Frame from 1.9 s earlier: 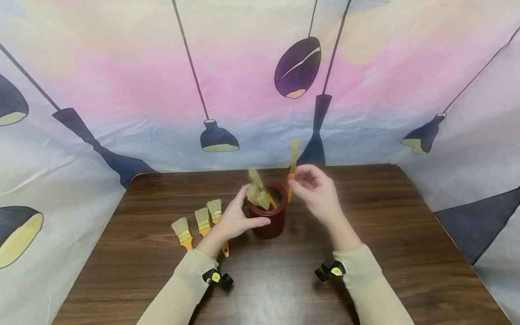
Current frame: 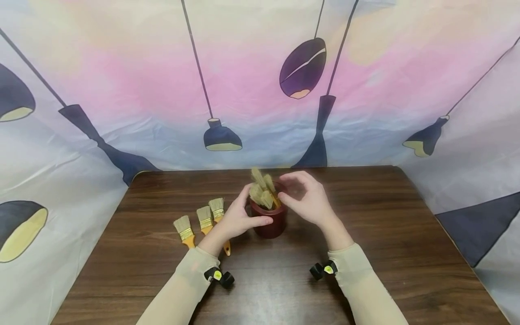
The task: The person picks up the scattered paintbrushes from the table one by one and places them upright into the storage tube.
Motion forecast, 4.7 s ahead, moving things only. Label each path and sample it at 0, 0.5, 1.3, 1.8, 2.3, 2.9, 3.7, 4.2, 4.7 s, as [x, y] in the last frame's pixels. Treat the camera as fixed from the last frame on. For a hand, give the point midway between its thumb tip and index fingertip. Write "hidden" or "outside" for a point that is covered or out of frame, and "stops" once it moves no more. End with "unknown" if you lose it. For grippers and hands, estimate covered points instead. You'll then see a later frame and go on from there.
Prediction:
yellow-handled paintbrush: [188, 241] [188, 241] [188, 241] [188, 241] [190, 244] [183, 241] [178, 231] [192, 205] [238, 169]
left hand: [260, 201] [260, 203] [247, 201] [176, 212] [176, 234] [175, 236] [171, 232] [186, 204] [234, 169]

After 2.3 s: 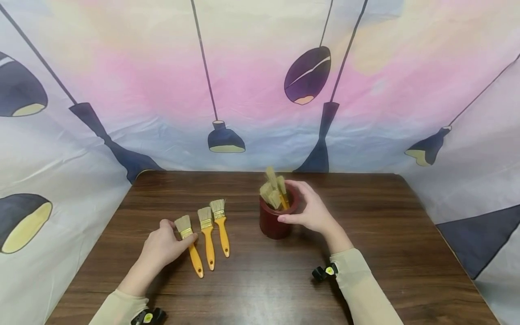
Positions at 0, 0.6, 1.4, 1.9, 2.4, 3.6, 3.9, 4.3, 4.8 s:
yellow-handled paintbrush: [190, 243] [184, 240] [179, 230] [194, 204] [241, 170] [281, 193] hidden hidden hidden
left hand: [177, 233] [176, 235] [172, 231] [188, 203] [236, 170] [269, 181] [267, 182] [252, 184] [207, 208]

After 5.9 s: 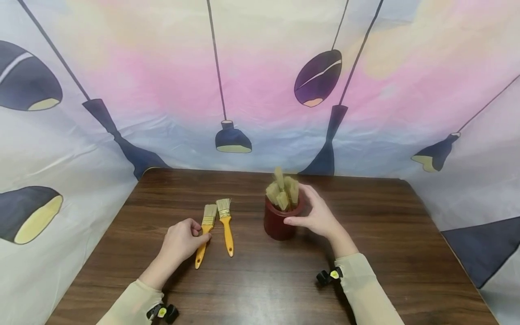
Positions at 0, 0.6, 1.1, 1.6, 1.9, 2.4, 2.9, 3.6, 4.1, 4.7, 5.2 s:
yellow-handled paintbrush: [206, 232] [202, 230] [200, 213] [231, 178] [260, 161] [285, 171] [287, 181] hidden hidden hidden hidden
left hand: [197, 236] [193, 234] [193, 215] [225, 181] [251, 162] [275, 168] [276, 178] [267, 176] [240, 180] [213, 206] [218, 220]

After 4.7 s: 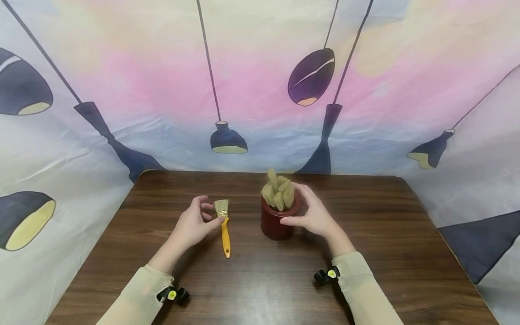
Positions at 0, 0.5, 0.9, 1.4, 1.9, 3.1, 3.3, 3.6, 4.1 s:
yellow-handled paintbrush: [224, 223] [224, 223] [217, 222] [213, 222] [216, 220] [268, 164] [272, 178] [278, 193] hidden
left hand: [209, 208] [214, 222] [209, 227] [205, 226] [207, 225] [260, 165] [263, 171] [260, 170] [264, 186]

